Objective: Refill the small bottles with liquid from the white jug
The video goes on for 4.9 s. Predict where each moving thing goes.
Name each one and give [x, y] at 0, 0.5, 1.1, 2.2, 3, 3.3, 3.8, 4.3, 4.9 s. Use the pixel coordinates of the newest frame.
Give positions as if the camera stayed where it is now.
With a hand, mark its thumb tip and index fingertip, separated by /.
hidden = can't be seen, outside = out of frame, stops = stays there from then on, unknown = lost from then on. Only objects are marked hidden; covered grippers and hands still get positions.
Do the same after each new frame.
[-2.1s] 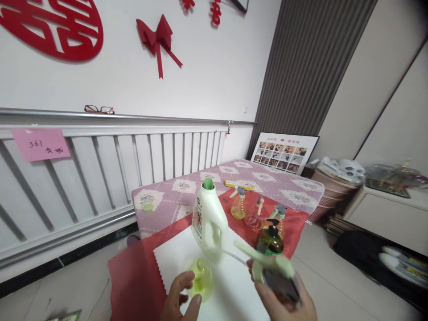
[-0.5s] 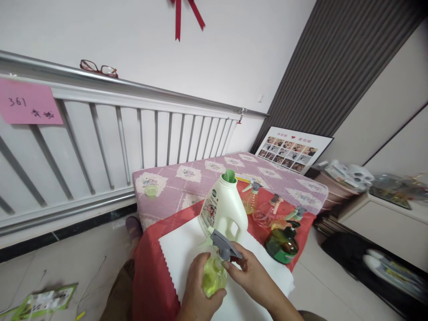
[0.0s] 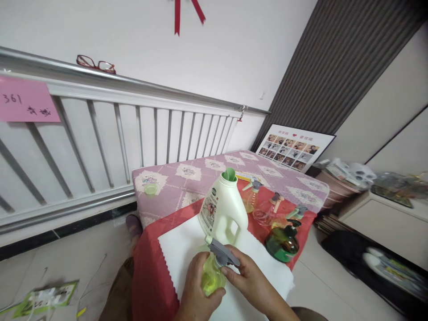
small yellow-green bottle: [212, 277] [212, 276] [212, 278] [211, 276] [209, 277] [209, 283] [223, 282] [219, 290] [217, 281]
left hand: [214, 289]/[204, 254] [214, 289]/[205, 255] [215, 290]/[206, 256] [213, 290]/[204, 255] [210, 286]/[202, 251] [214, 278]/[209, 259] [222, 269]/[216, 257] [216, 269]/[212, 254] [213, 271]/[207, 260]
right hand: [220, 265]/[216, 258] [221, 268]/[217, 263] [218, 271]/[215, 266] [219, 273]/[216, 268] [218, 269]/[218, 264] [219, 274]/[222, 271] [219, 275]/[222, 264] [226, 272]/[218, 251] [221, 272]/[217, 264]

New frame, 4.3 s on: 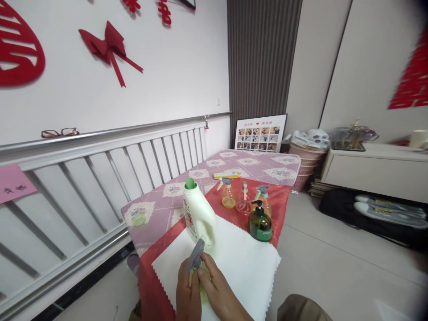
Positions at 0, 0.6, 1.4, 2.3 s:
right hand: [199, 266]/[193, 252] [196, 269]/[194, 263] [195, 272]/[198, 260] [197, 264]/[191, 257]

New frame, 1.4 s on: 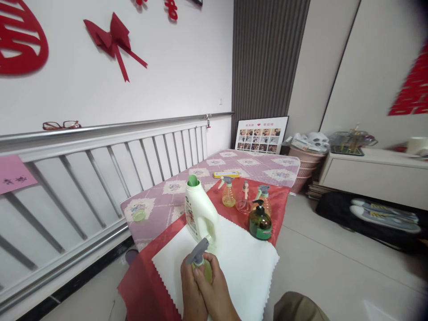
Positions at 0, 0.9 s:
small yellow-green bottle: [203, 273] [201, 282]

